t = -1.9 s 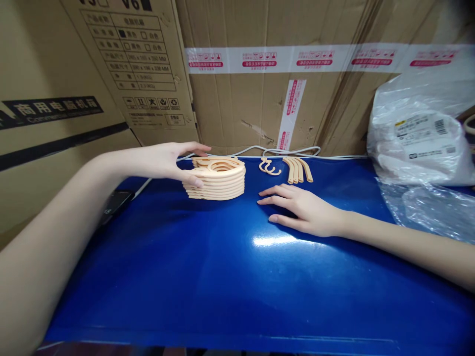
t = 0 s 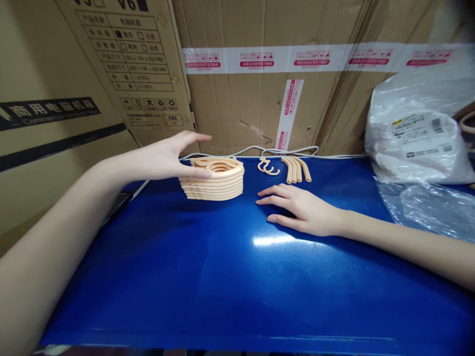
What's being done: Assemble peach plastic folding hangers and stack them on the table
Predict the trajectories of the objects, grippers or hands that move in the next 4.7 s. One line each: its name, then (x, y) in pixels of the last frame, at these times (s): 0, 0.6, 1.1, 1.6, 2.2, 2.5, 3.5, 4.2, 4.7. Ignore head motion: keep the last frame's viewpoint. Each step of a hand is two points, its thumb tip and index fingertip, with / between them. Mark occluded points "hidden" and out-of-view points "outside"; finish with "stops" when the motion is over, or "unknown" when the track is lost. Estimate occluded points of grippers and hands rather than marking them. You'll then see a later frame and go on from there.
peach curved hanger arm: (298, 169) (298, 169) (298, 169) (304, 166) (283, 227) (283, 228) (283, 227) (281, 226) (285, 228)
peach curved hanger arm: (305, 168) (305, 168) (303, 167) (308, 164) (284, 222) (284, 222) (283, 222) (281, 219) (284, 221)
peach hanger top hook: (266, 172) (266, 172) (266, 172) (266, 172) (266, 172) (266, 172) (267, 180) (289, 205) (291, 205)
left hand: (213, 174)/(212, 139) (268, 223)/(272, 203) (266, 222)/(269, 205) (266, 222)/(269, 206) (275, 231)/(268, 221) (271, 229)/(266, 223) (272, 228)/(266, 225) (270, 228)/(271, 222) (273, 229)/(272, 225)
right hand: (271, 220)/(256, 206) (278, 194)/(268, 194) (297, 167)/(294, 168) (309, 171)/(316, 172) (295, 234)/(296, 228) (295, 232)/(292, 223) (278, 186)/(278, 186) (304, 216)/(306, 221) (302, 216)/(309, 220)

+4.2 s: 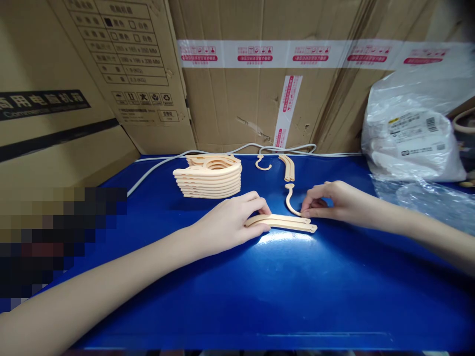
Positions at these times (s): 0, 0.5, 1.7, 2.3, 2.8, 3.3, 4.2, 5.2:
small notched peach hanger extension: hidden hidden hidden hidden (257, 165) (254, 159) (254, 161) (261, 198)
left hand: (269, 226)/(270, 220) (271, 227)/(270, 223) (271, 226)/(269, 221) (270, 226)/(268, 222) (270, 226)/(268, 222) (269, 227)/(268, 222) (269, 229)/(269, 224) (253, 209)/(249, 213)
right hand: (302, 214)/(305, 219) (301, 214)/(307, 218) (218, 167)/(207, 163) (233, 170)/(226, 172) (253, 172)/(243, 165) (247, 163)/(241, 158) (253, 165)/(253, 166) (262, 165)/(269, 165)

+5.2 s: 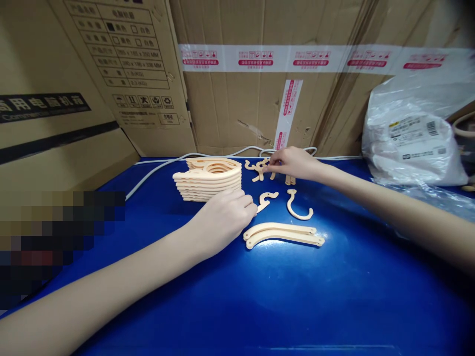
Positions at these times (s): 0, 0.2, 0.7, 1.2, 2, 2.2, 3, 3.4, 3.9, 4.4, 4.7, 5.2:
small notched peach hanger extension: (254, 167) (254, 168) (253, 167) (255, 166) (279, 184) (285, 175) (263, 201) (263, 201) (263, 198) (267, 195) stops
left hand: (255, 215)/(250, 218) (250, 216)/(247, 220) (250, 214)/(245, 217) (246, 212)/(245, 216) (270, 205)/(258, 214) (267, 203)/(254, 219) (240, 218)/(233, 226) (240, 210)/(245, 210) (242, 217)/(250, 212) (254, 216)/(256, 209) (269, 243)/(258, 232) (268, 236)/(263, 234)
right hand: (263, 169)/(270, 169) (257, 175)/(269, 177) (260, 177)/(265, 180) (261, 173)/(267, 177) (263, 205)/(268, 214) (268, 185)/(270, 199) (271, 202)/(267, 199) (271, 201)/(268, 196) (271, 200)/(268, 196) (284, 186)/(279, 187) (294, 191)/(289, 196) (298, 192)/(298, 198)

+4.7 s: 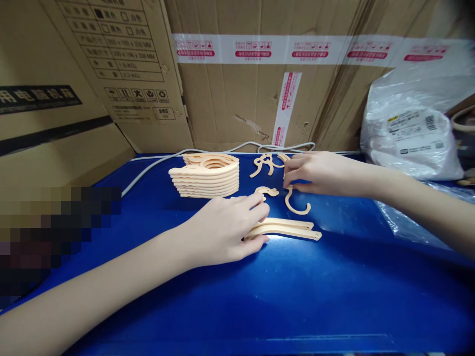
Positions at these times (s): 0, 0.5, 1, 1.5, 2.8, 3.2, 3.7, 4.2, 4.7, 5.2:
peach curved hanger arm: (283, 230) (286, 229) (294, 240) (297, 232) (246, 211) (252, 212) (254, 214) (255, 202) (257, 204) (212, 198)
peach hanger top hook: (287, 204) (295, 201) (275, 171) (281, 172) (280, 171) (281, 173) (283, 173) (286, 170) (280, 172) (281, 173)
left hand: (266, 238)/(256, 228) (265, 231)/(260, 229) (266, 233)/(258, 233) (263, 224)/(258, 223) (263, 214)/(243, 226) (258, 223)/(247, 225) (259, 225)/(247, 226) (264, 205)/(253, 218) (262, 210)/(257, 214) (261, 215)/(259, 211)
right hand: (292, 186)/(287, 191) (296, 188)/(296, 193) (267, 195)/(271, 193) (271, 195)/(273, 195) (274, 188)/(277, 191) (274, 187)/(276, 188) (273, 189)/(277, 184) (277, 183)/(278, 176) (274, 185)/(271, 176) (273, 190)/(274, 180)

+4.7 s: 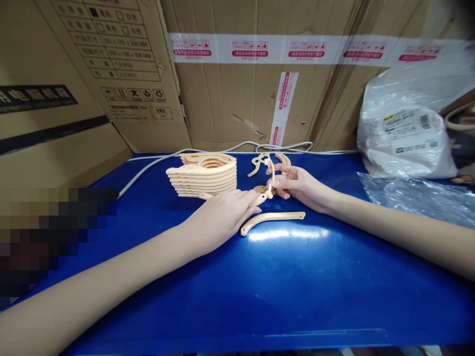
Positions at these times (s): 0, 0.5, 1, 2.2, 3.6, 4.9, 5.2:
peach curved hanger arm: (254, 203) (209, 198) (203, 200) (203, 202) (193, 212) (222, 236) (224, 238)
peach hanger top hook: (273, 170) (274, 172) (272, 171) (271, 173) (269, 173) (254, 182) (258, 183)
left hand: (258, 208)/(253, 213) (257, 213)/(256, 210) (254, 207)/(249, 207) (252, 213)/(252, 205) (257, 206)/(255, 208) (261, 202)/(265, 209) (263, 203)/(268, 209)
right hand: (270, 184)/(267, 174) (269, 189)/(270, 179) (271, 185)/(262, 165) (266, 192)/(258, 167) (264, 194)/(251, 169) (276, 221)/(293, 222) (274, 224)/(289, 223)

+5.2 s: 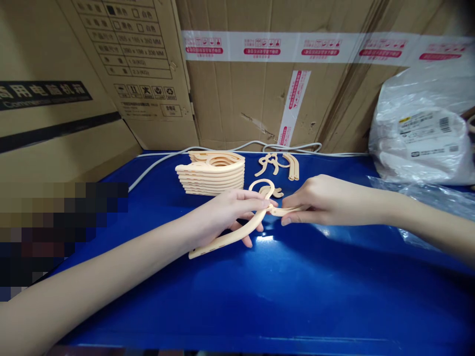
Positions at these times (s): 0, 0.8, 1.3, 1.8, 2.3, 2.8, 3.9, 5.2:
peach curved hanger arm: (233, 236) (234, 238) (233, 237) (232, 238) (235, 236) (232, 236) (250, 200) (269, 200)
peach curved hanger arm: (286, 211) (286, 215) (287, 207) (287, 208) (288, 209) (283, 211) (295, 200) (301, 219)
peach hanger top hook: (269, 183) (268, 182) (272, 184) (274, 187) (276, 184) (269, 179) (285, 191) (285, 184)
left hand: (274, 203)/(279, 209) (274, 207)/(279, 211) (276, 208)/(279, 213) (276, 210)/(279, 212) (277, 210)/(282, 211) (274, 209)/(272, 211) (287, 227)/(277, 238) (274, 232)/(272, 227)
right hand: (285, 225)/(299, 225) (283, 227)/(296, 226) (283, 220)/(290, 219) (284, 221)/(285, 218) (283, 222)/(284, 219) (279, 225)/(296, 224) (287, 226)/(289, 200) (294, 187)/(290, 193)

